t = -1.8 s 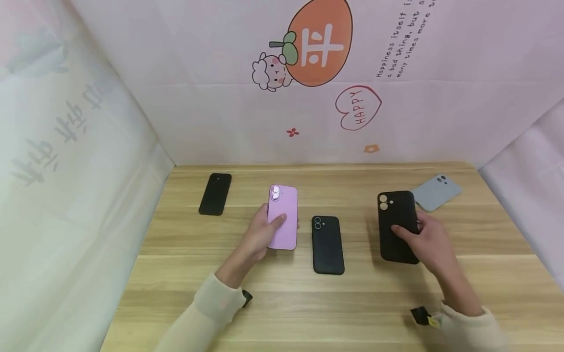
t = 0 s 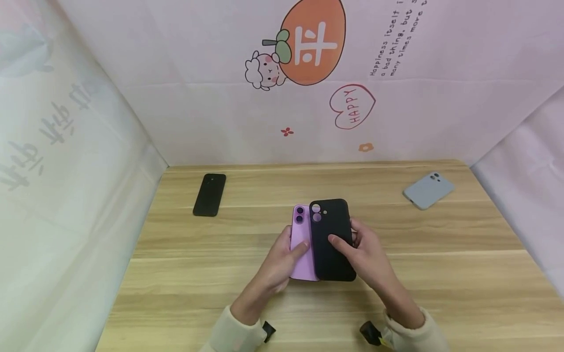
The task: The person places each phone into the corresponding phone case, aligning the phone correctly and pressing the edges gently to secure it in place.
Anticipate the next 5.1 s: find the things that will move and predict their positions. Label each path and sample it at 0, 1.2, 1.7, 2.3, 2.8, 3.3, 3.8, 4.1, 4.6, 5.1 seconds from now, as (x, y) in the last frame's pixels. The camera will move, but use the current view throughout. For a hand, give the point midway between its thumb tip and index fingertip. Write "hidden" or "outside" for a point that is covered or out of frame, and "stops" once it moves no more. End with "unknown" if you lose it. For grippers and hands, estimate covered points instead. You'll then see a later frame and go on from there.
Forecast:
black phone case: (332, 240) (317, 242) (314, 243) (312, 244) (315, 248) (316, 250) (318, 250) (318, 250) (317, 250) (309, 242)
right hand: (336, 231) (323, 233) (322, 233) (339, 224) (338, 216) (336, 216) (337, 217) (337, 217) (336, 217) (333, 221)

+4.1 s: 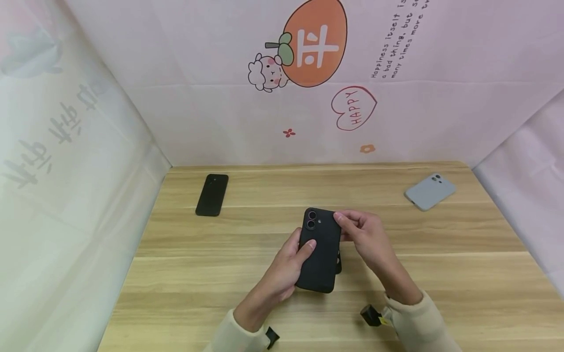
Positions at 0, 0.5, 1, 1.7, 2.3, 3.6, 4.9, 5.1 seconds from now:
black phone case: (319, 249) (319, 249) (311, 242) (304, 235) (301, 232) (303, 229) stops
left hand: (323, 237) (323, 235) (315, 228) (306, 221) (302, 219) stops
right hand: (338, 217) (338, 217) (334, 221) (322, 263) (318, 269) (334, 241) (341, 234) (341, 232)

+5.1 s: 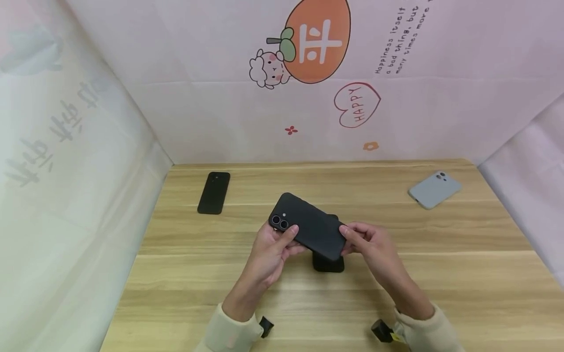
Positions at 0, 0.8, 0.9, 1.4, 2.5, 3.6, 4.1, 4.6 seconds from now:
black phone case: (308, 227) (306, 222) (306, 222) (307, 222) (304, 232) (295, 243) (293, 239) (293, 237)
left hand: (302, 219) (297, 217) (297, 217) (290, 209) (292, 214) (299, 224) (299, 219) (293, 217)
right hand: (343, 231) (325, 249) (326, 250) (328, 250) (329, 252) (312, 254) (310, 246) (311, 234)

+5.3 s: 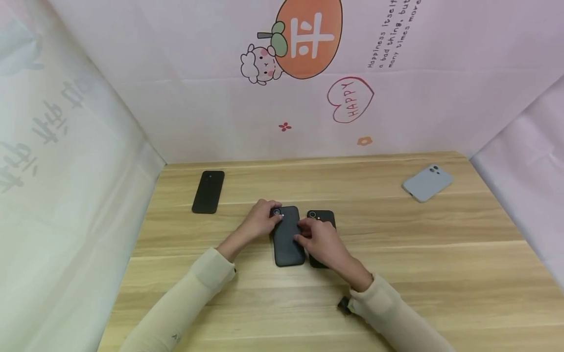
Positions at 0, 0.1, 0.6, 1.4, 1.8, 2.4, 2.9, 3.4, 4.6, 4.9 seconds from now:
left hand: (287, 211) (287, 211) (288, 209) (276, 204) (243, 193) (210, 186) (213, 188) (212, 192) (210, 186) (210, 183)
right hand: (301, 232) (300, 233) (298, 235) (335, 206) (405, 183) (444, 175) (436, 178) (437, 186) (437, 187) (437, 183)

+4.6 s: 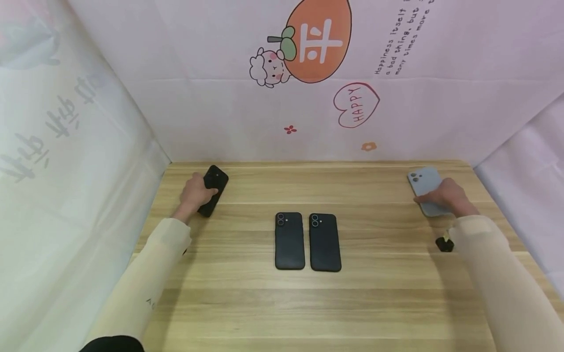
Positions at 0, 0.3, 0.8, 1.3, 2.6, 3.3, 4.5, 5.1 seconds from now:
black phone: (212, 190) (210, 190) (218, 193) (229, 199) (272, 222) (289, 229) (299, 257) (299, 260)
light blue phone case: (429, 190) (429, 190) (426, 188) (421, 188) (359, 200) (326, 204) (296, 214) (296, 218)
left hand: (214, 185) (215, 183) (224, 184) (235, 188) (279, 207) (296, 211) stops
right hand: (440, 194) (440, 190) (436, 186) (428, 184) (359, 189) (328, 192) (302, 202) (311, 198)

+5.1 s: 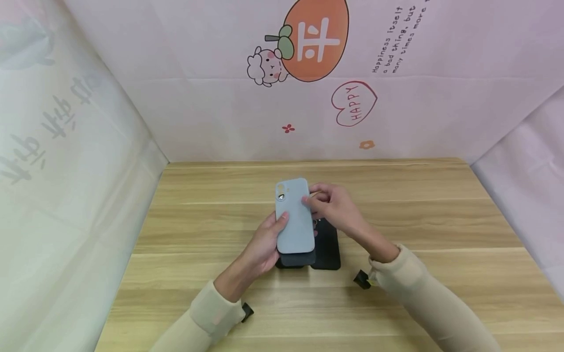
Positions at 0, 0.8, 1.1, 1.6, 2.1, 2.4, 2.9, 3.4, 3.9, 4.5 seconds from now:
black phone: (298, 258) (300, 278) (301, 280) (302, 284) hidden hidden hidden hidden hidden hidden
light blue phone case: (294, 216) (307, 234) (308, 237) (308, 244) (308, 247) (308, 248) (306, 244) stops
left hand: (296, 206) (312, 220) (313, 223) (312, 228) (313, 232) (313, 233) (310, 232) (307, 229) stops
right hand: (310, 197) (309, 197) (307, 202) (305, 205) (304, 209) (303, 209) (308, 209) (317, 211) stops

